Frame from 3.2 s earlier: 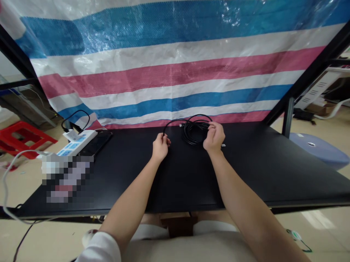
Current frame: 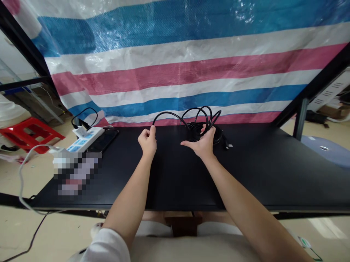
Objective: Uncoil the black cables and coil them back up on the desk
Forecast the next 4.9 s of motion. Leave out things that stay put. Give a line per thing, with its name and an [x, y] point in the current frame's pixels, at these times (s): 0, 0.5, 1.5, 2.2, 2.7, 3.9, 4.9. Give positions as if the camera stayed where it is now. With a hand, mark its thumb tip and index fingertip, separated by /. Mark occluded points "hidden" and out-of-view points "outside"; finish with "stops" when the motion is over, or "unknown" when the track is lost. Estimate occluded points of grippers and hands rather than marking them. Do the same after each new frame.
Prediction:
black cable: [191, 119] [188, 130] [178, 140] [178, 141] [171, 145] [167, 137] [163, 133]
left hand: [152, 123]/[150, 137] [171, 133]/[168, 139] [172, 134]/[168, 136] [172, 136]/[170, 132] [163, 135]/[163, 135] [168, 145]/[165, 141] [167, 137]/[158, 133]
right hand: [179, 140]/[198, 129] [201, 124]/[203, 136] [185, 135]/[189, 137] [183, 135]/[189, 138] [179, 143]/[176, 133] [177, 144]/[174, 138] [220, 130]/[219, 129]

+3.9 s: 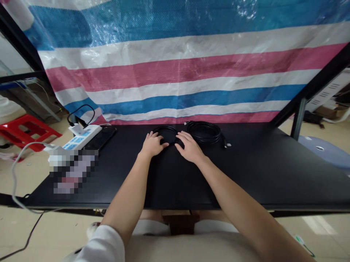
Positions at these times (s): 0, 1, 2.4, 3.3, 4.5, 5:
black cable: [204, 133] [202, 132] [198, 122] [185, 129] [187, 128] [183, 132]
left hand: [166, 143]/[164, 139] [165, 136]/[157, 131] [180, 140]/[180, 138] [154, 126]/[156, 134] [108, 129]/[114, 136] [128, 125]/[132, 129]
right hand: [175, 143]/[172, 136] [219, 129]/[218, 127] [208, 125]/[206, 124] [216, 134]/[216, 132] [265, 138]/[255, 139] [236, 116]/[231, 124]

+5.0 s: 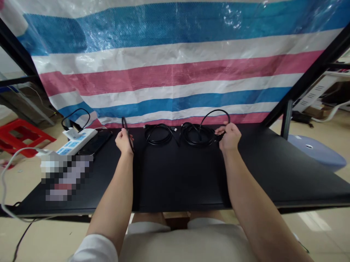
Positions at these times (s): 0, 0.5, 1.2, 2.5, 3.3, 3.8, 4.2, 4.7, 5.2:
black cable: [178, 134] [173, 134] [180, 127] [177, 138] [175, 140] [176, 139] [178, 141] [177, 140] [170, 144]
left hand: [123, 128]/[127, 132] [135, 129]/[137, 131] [149, 127]/[150, 135] [171, 147]/[167, 131] [173, 142]/[166, 139] [162, 128]/[165, 138] [165, 136]/[168, 134] [167, 140]/[167, 135] [168, 136]/[159, 144]
right hand: [228, 118]/[223, 125] [195, 129]/[197, 135] [191, 127]/[200, 132] [182, 149]/[197, 146] [178, 141]/[187, 143] [182, 137]/[190, 141] [188, 137]/[189, 139] [183, 134]/[187, 136] [175, 140]/[181, 144]

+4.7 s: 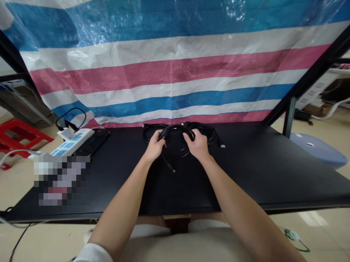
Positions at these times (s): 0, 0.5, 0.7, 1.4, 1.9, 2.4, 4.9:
black cable: [176, 140] [169, 144] [167, 143] [152, 129] [152, 134] [155, 134] [156, 133]
black cable: hidden hidden hidden [198, 135] [198, 135] [196, 133] [174, 125]
left hand: [166, 141]/[166, 135] [167, 136]/[158, 145] [164, 135]/[153, 141] [147, 135]/[143, 125] [161, 145]/[162, 140] [160, 144]/[166, 139] [127, 121]/[134, 133]
right hand: [182, 134]/[186, 136] [174, 140]/[181, 145] [175, 139]/[178, 140] [167, 130]/[166, 129] [164, 129]/[162, 128] [195, 128]/[191, 127] [214, 133]/[212, 131]

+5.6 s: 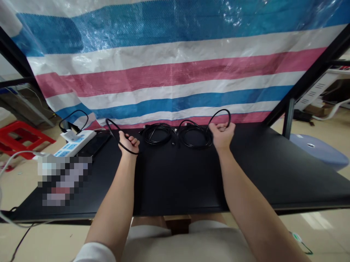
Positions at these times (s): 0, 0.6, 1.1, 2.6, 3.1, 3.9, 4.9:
black cable: [176, 132] [176, 129] [181, 130] [170, 143] [158, 132] [155, 134] [158, 134]
left hand: [118, 128]/[125, 136] [137, 122]/[140, 134] [155, 130]/[154, 138] [167, 141]/[155, 147] [149, 132]/[142, 129] [157, 143]/[163, 141] [156, 140]/[156, 136]
right hand: [209, 122]/[221, 126] [194, 124]/[205, 130] [197, 123]/[201, 127] [174, 141]/[180, 146] [169, 130]/[172, 133] [170, 128]/[169, 131] [208, 138]/[209, 138]

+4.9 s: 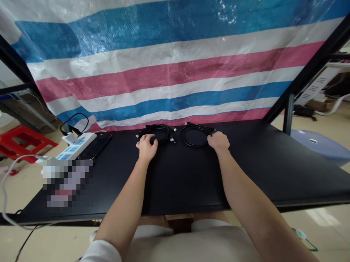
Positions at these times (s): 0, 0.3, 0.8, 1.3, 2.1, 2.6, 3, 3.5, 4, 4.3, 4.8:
black cable: [196, 135] [198, 132] [190, 132] [186, 143] [177, 127] [177, 129] [181, 130] [180, 131] [185, 133] [180, 141] [173, 142]
left hand: [155, 140]/[156, 137] [155, 139]/[155, 133] [166, 140]/[169, 137] [142, 126]/[146, 141] [112, 128]/[125, 140] [117, 125]/[127, 139] [154, 129]/[155, 136] [154, 129]/[152, 141] [166, 134]/[161, 141] [177, 143]/[173, 142] [172, 141]/[163, 150]
right hand: [207, 137]/[208, 137] [210, 125]/[209, 123] [200, 122]/[199, 127] [214, 132]/[212, 127] [224, 128]/[225, 130] [224, 121]/[228, 125] [204, 122]/[207, 132] [201, 122]/[204, 131] [191, 130]/[200, 135] [192, 135]/[199, 142] [179, 137]/[186, 143]

